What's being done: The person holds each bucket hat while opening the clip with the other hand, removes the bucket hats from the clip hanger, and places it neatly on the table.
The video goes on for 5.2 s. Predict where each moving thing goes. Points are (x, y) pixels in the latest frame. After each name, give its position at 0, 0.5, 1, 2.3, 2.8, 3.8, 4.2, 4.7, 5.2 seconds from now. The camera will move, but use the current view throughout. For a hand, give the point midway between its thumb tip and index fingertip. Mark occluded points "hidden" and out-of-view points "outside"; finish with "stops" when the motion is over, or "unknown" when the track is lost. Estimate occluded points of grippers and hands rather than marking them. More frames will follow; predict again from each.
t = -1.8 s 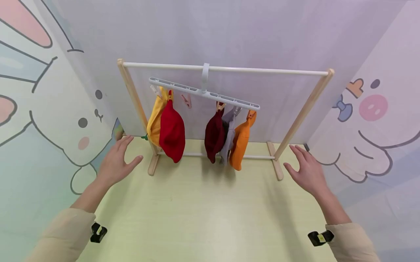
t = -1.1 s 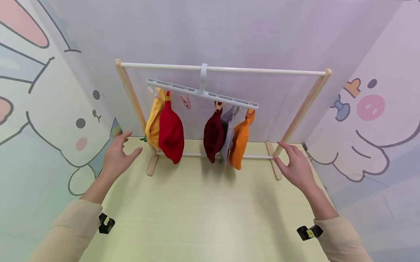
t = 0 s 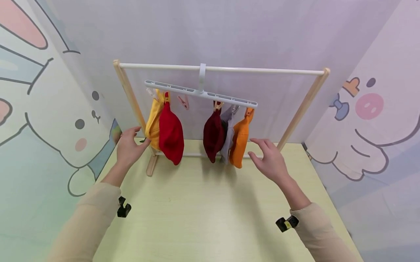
yellow bucket hat: (153, 124) (153, 124) (154, 124) (158, 130) (158, 131) (171, 135) (177, 139) (181, 143) (188, 146)
red bucket hat: (171, 134) (171, 134) (171, 134) (171, 134) (171, 134) (171, 134) (171, 134) (171, 134) (205, 149)
gray plastic clip hanger: (201, 93) (201, 93) (201, 93) (202, 94) (201, 94) (213, 95) (218, 95) (221, 95) (226, 95)
left hand: (142, 133) (146, 130) (149, 127) (151, 131) (153, 131) (167, 133) (172, 135) (178, 139) (185, 143)
right hand: (252, 147) (241, 144) (229, 143) (215, 146) (212, 144) (207, 137) (204, 134) (200, 130) (198, 126)

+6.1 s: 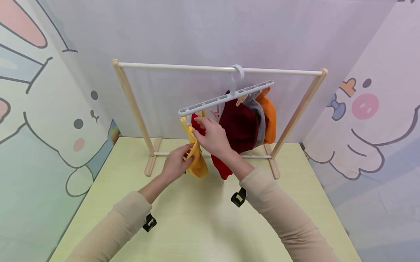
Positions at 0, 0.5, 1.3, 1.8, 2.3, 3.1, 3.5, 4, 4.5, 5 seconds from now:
yellow bucket hat: (196, 153) (197, 157) (198, 162) (200, 164) (199, 164) (195, 161) (195, 160) (194, 160) (191, 175) (187, 174)
red bucket hat: (220, 164) (230, 148) stops
left hand: (194, 152) (194, 157) (194, 163) (196, 164) (195, 164) (193, 164) (193, 164) (190, 165) (185, 165) (179, 163)

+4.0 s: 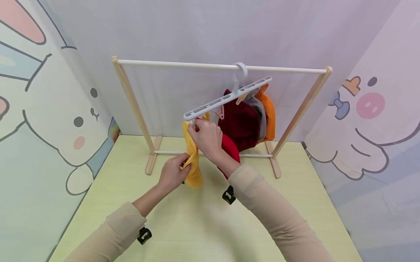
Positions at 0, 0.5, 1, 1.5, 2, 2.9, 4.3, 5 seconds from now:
yellow bucket hat: (193, 159) (190, 175) (186, 174) (177, 171) (169, 174) (154, 181) (125, 186) (111, 183)
left hand: (189, 165) (184, 164) (178, 162) (168, 162) (161, 165) (144, 172) (114, 174) (98, 168)

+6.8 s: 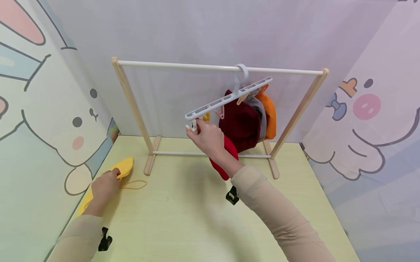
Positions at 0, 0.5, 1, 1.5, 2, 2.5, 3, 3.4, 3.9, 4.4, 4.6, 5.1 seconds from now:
yellow bucket hat: (108, 175) (101, 182) (99, 187) (102, 188) (102, 189) stops
left hand: (114, 179) (118, 183) (123, 186) (126, 190) (128, 191) (127, 193) (127, 193) (127, 193) (127, 193) (131, 186) (134, 183) (142, 176)

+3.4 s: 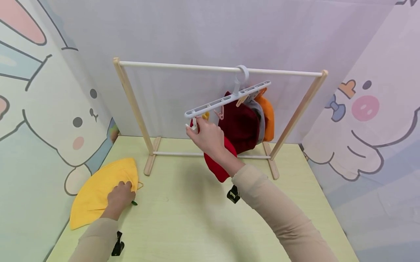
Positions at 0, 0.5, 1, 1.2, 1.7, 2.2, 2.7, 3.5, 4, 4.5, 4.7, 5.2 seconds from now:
red bucket hat: (218, 164) (218, 164) (218, 164) (218, 164) (218, 164) (218, 164) (218, 164) (218, 164) (218, 164) (218, 164) (211, 141) (212, 141)
left hand: (127, 193) (127, 193) (131, 186) (135, 183) (142, 176) (153, 173) (165, 170) (185, 165) (200, 163) (212, 160) (216, 159) (221, 158)
right hand: (191, 127) (190, 124) (188, 122) (187, 121) (189, 124) (188, 121) (192, 121) (208, 117) (216, 117) (222, 117) stops

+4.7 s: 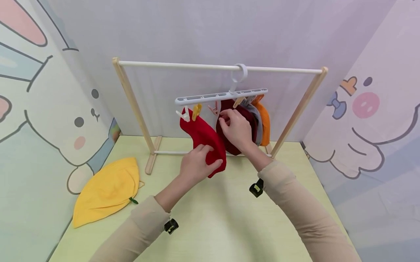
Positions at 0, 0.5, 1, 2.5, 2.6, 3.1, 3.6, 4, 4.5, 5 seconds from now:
left hand: (216, 158) (220, 157) (218, 157) (204, 161) (204, 161) (201, 162) stops
right hand: (221, 116) (223, 116) (221, 118) (209, 116) (208, 115) (202, 114) (199, 113) stops

